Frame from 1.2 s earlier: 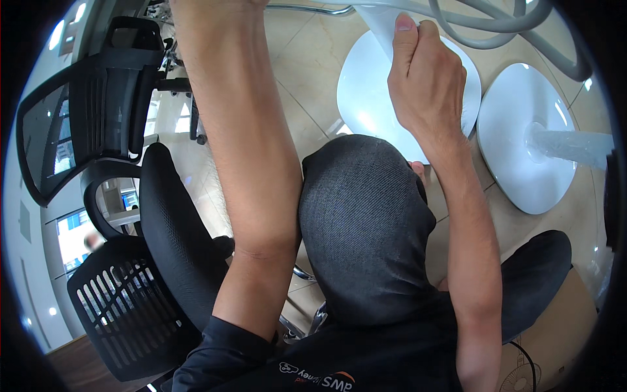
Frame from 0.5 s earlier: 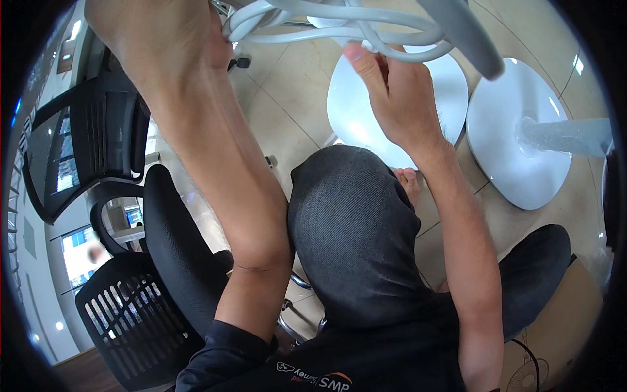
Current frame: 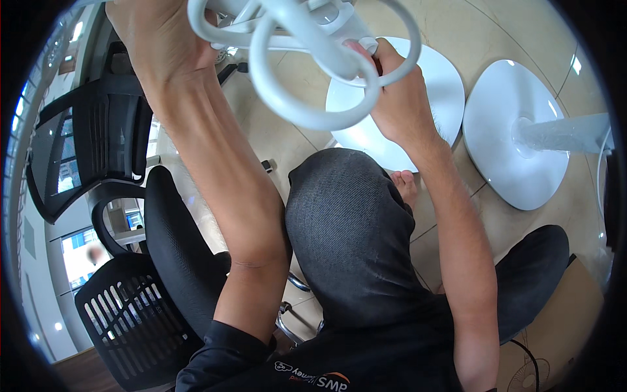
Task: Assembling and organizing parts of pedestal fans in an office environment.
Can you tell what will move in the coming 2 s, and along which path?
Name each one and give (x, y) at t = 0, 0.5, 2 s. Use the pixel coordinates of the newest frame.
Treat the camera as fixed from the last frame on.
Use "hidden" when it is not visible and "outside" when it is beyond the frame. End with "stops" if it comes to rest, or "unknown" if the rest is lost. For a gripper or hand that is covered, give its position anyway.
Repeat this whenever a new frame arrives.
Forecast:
white pedestal fan with bundled cord: (304, 27) (302, 27) outside

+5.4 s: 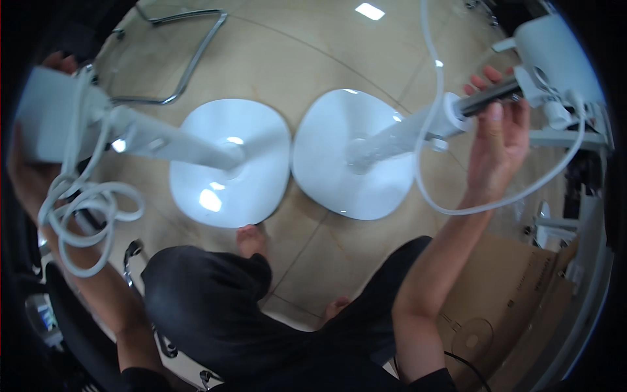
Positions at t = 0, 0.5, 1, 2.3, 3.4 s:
white pedestal fan with bundled cord: (98, 120) (95, 117) (92, 117) (87, 111) (94, 116)

